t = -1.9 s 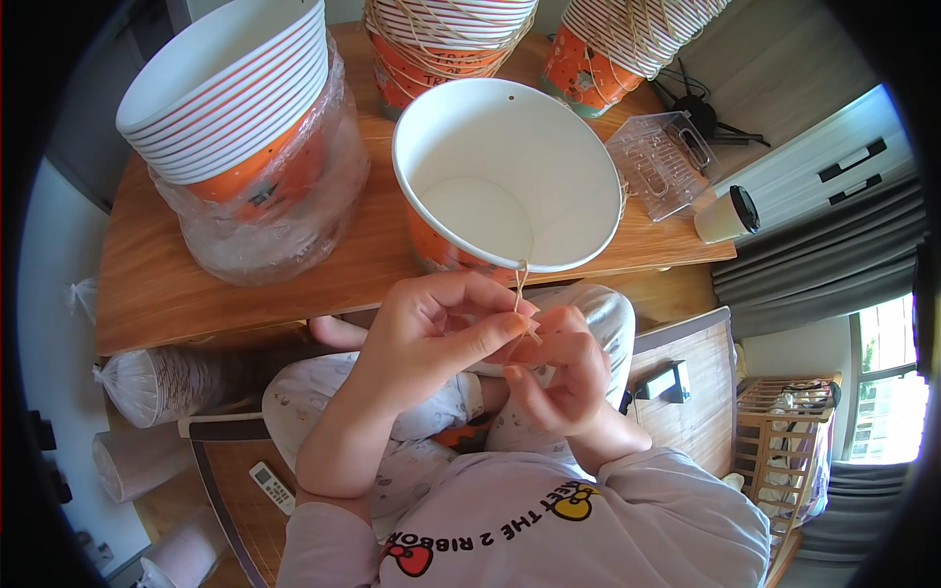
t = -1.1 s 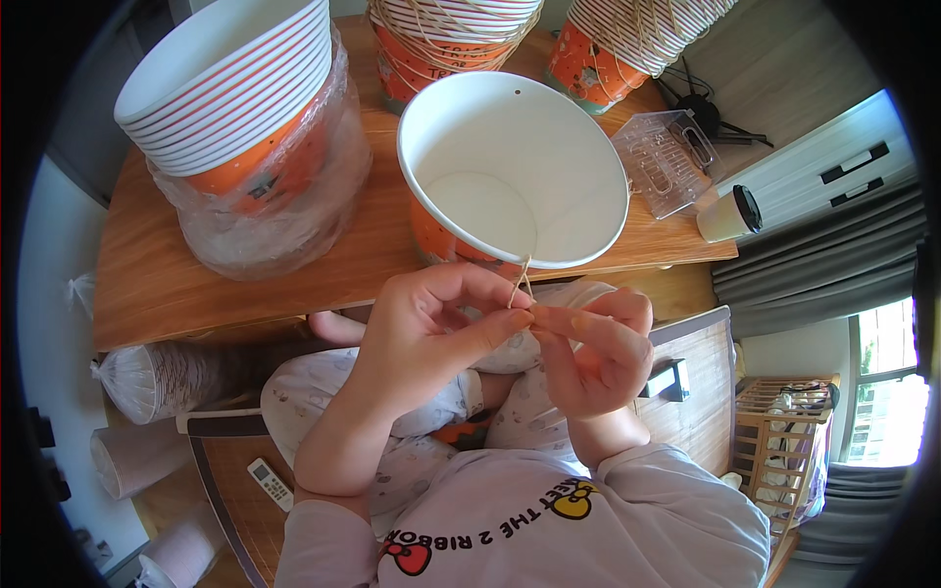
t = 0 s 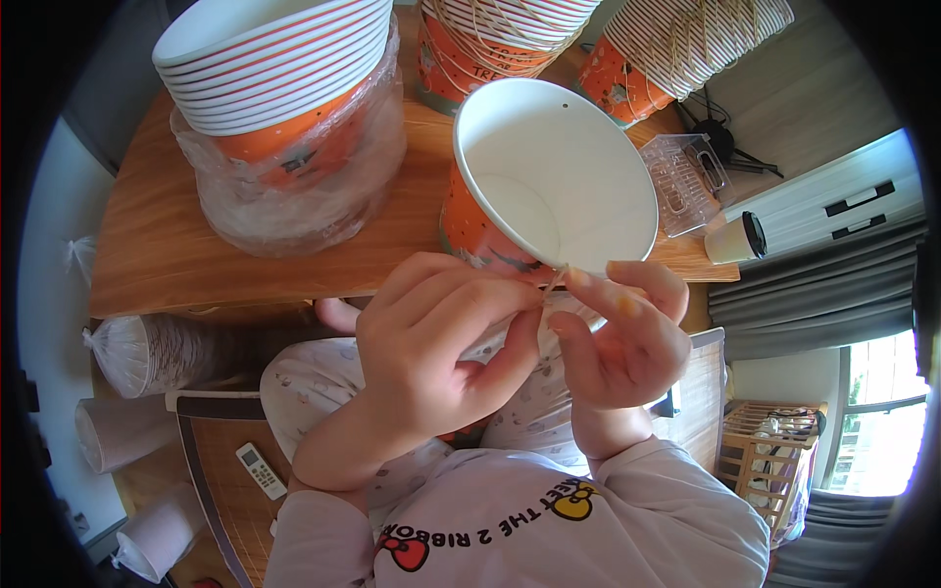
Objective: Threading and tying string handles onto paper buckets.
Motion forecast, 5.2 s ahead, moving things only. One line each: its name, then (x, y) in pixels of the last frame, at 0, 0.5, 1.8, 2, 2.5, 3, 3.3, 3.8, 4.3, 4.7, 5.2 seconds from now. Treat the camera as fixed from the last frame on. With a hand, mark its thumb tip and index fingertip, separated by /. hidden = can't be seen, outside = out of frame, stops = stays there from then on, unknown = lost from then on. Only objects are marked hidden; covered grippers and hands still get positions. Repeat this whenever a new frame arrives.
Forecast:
piece of twine: (553, 284) (556, 278) (558, 276) (558, 276) (564, 276) (560, 276) (555, 281) (563, 286) (574, 283) (567, 280) (565, 279)
left hand: (510, 308)/(521, 298) (519, 314)/(523, 300) (514, 314)/(525, 291) (514, 316)/(523, 294) (521, 315)/(532, 302) (520, 312)/(531, 302) (518, 306)/(530, 295) (542, 306)/(551, 285) (553, 305)/(560, 280) (543, 297)/(549, 281) (536, 291)/(541, 281)
right hand: (535, 313)/(590, 289) (529, 315)/(580, 303) (543, 305)/(579, 296) (544, 305)/(577, 292) (553, 311)/(597, 293) (547, 312)/(595, 288) (562, 307)/(605, 297) (574, 316)/(632, 294) (576, 304)/(624, 288) (560, 301)/(605, 281) (546, 297)/(586, 280)

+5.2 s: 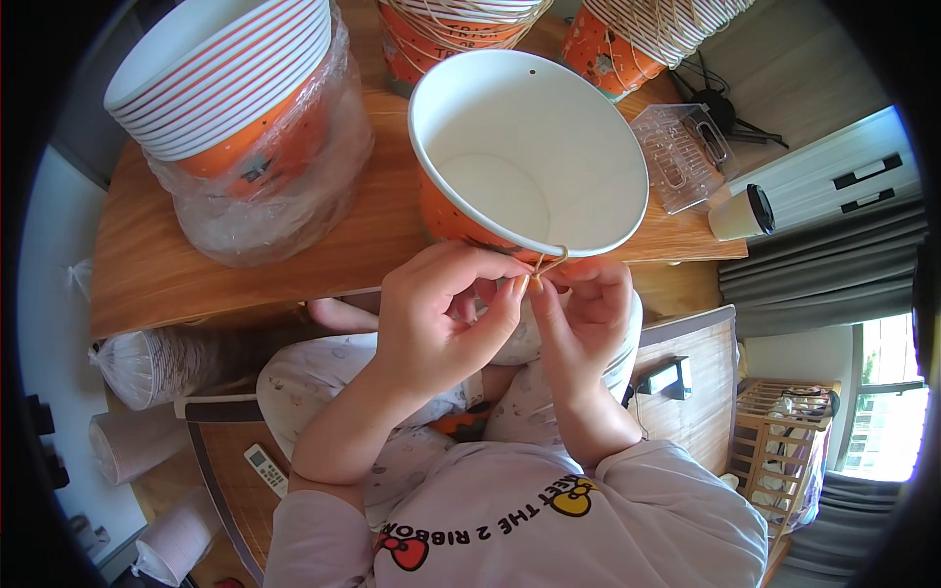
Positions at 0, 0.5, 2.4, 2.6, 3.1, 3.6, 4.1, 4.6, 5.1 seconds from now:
orange paper bucket: (523, 159) (543, 167) (550, 204) (543, 217) (535, 225) (510, 126) (573, 139) (561, 155) (563, 177)
piece of twine: (547, 266) (546, 277) (531, 346) (590, 295) (570, 238) (578, 151) (626, 191) (632, 208) (625, 241)
left hand: (513, 282)/(518, 271) (522, 308)/(526, 305) (486, 297)/(495, 297) (443, 291)/(452, 301) (416, 272)/(443, 224) (471, 469)/(464, 424) (525, 352)/(513, 318) (541, 359)/(543, 313) (515, 370)/(552, 290)
right hand: (529, 286)/(571, 266) (516, 328)/(556, 304) (644, 494)/(624, 477) (761, 290)/(718, 301) (706, 221)/(684, 253) (639, 296)/(583, 312) (593, 302)/(531, 317) (636, 314)/(557, 338) (658, 344)/(590, 405)

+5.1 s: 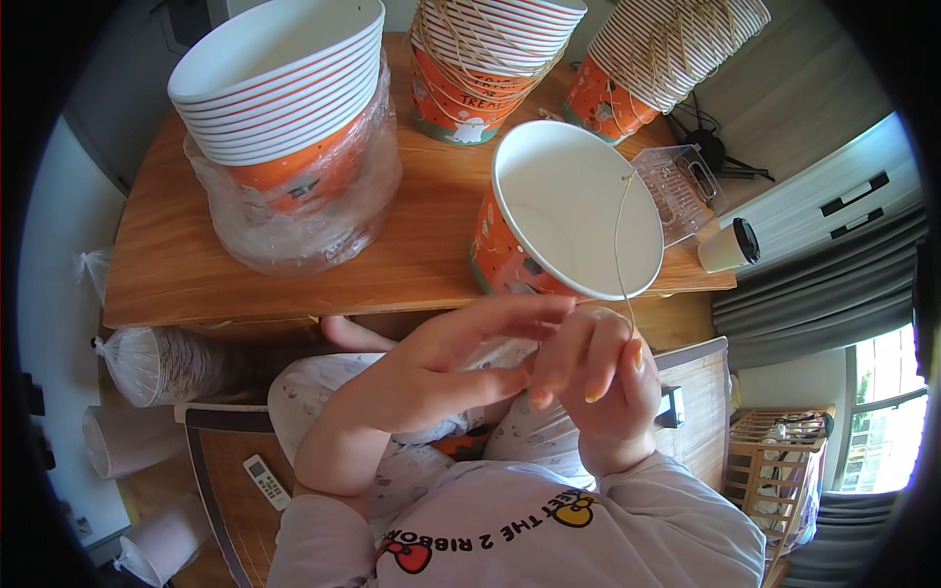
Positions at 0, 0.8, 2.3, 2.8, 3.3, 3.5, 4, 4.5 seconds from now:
orange paper bucket: (568, 212) (568, 212) (568, 212) (563, 214) (537, 205) (537, 206) (535, 207) (522, 192)
piece of twine: (619, 265) (654, 234) (638, 220) (635, 210) (608, 195) (608, 194) (606, 193) (594, 171)
left hand: (529, 370)/(558, 308) (509, 352)/(477, 377) (511, 359)/(513, 347) (486, 327)/(491, 326) (480, 306)/(481, 299) (484, 306)/(483, 298) (487, 302)/(484, 294) (499, 307)/(487, 293)
right hand: (646, 345)/(591, 399) (585, 417)/(644, 413) (521, 379)/(541, 369) (561, 288)/(573, 258) (557, 303)/(559, 281) (550, 307)/(552, 286) (564, 301)/(559, 270) (547, 309)/(513, 258)

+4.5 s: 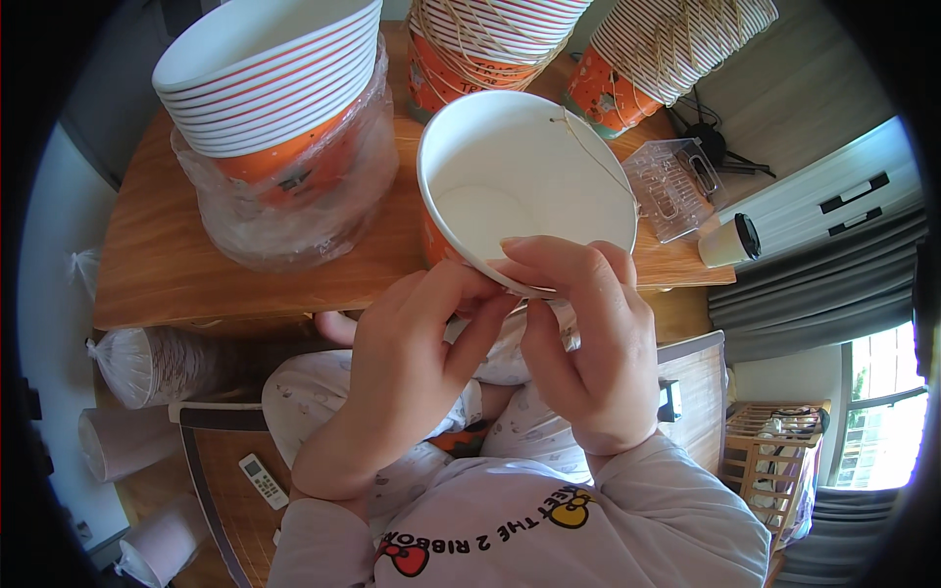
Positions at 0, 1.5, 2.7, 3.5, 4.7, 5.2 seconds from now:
orange paper bucket: (525, 185) (523, 194) (542, 202) stops
piece of twine: (603, 165) (608, 171) (625, 194) (616, 189) stops
left hand: (501, 306)/(488, 291) (512, 325)/(517, 311) (511, 322)/(524, 291) (492, 315)/(490, 289) (479, 307)/(480, 295) (480, 303)/(483, 284)
right hand: (552, 309)/(518, 256) (515, 349)/(543, 314) (525, 335)/(571, 317) (532, 308)/(559, 307) (512, 305)/(549, 279) (515, 298)/(563, 303)

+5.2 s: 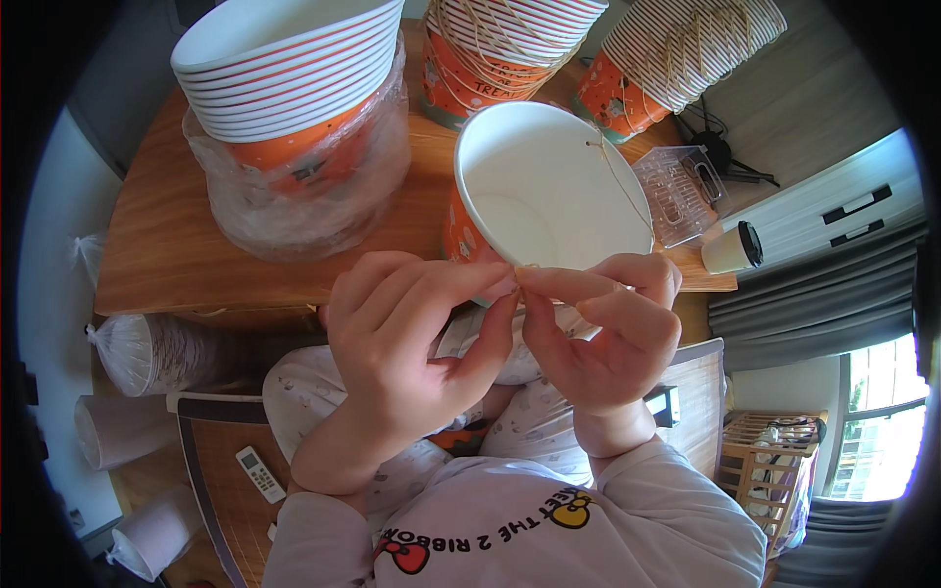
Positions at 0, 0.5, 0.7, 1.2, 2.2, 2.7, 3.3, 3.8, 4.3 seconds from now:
left hand: (489, 298)/(493, 279) (488, 302)/(490, 290) (483, 305)/(490, 289) (484, 301)/(488, 295) (486, 309)/(493, 297) (488, 308)/(495, 295) (487, 310)/(496, 298) (489, 313)/(502, 306) (516, 324)/(520, 303)
right hand: (523, 295)/(572, 299) (522, 294)/(574, 310) (524, 299)/(570, 315) (517, 306)/(566, 313) (534, 293)/(574, 296) (530, 296)/(578, 307) (533, 305)/(579, 305) (542, 310)/(594, 326) (540, 331)/(595, 328)

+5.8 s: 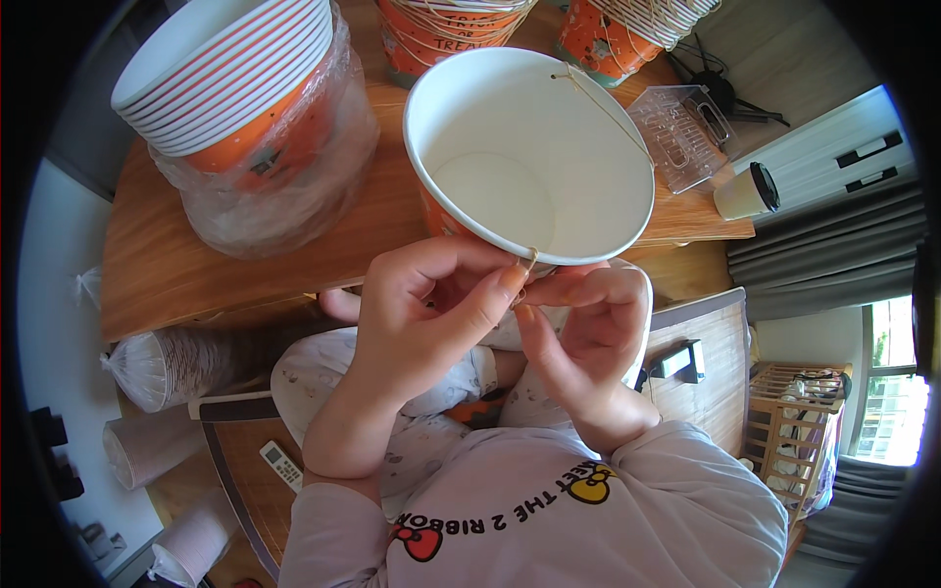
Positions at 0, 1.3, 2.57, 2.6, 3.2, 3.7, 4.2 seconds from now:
orange paper bucket: (526, 159) (534, 159) outside outside outside outside outside
piece of twine: (612, 118) (621, 131) (754, 64) (764, 32) outside outside outside
left hand: (511, 276)/(517, 265) (510, 262)/(512, 257) (468, 259)/(490, 260) (468, 257)/(490, 259) (459, 220)/(474, 229) stops
right hand: (516, 314)/(567, 290) (520, 314)/(535, 306) outside unknown

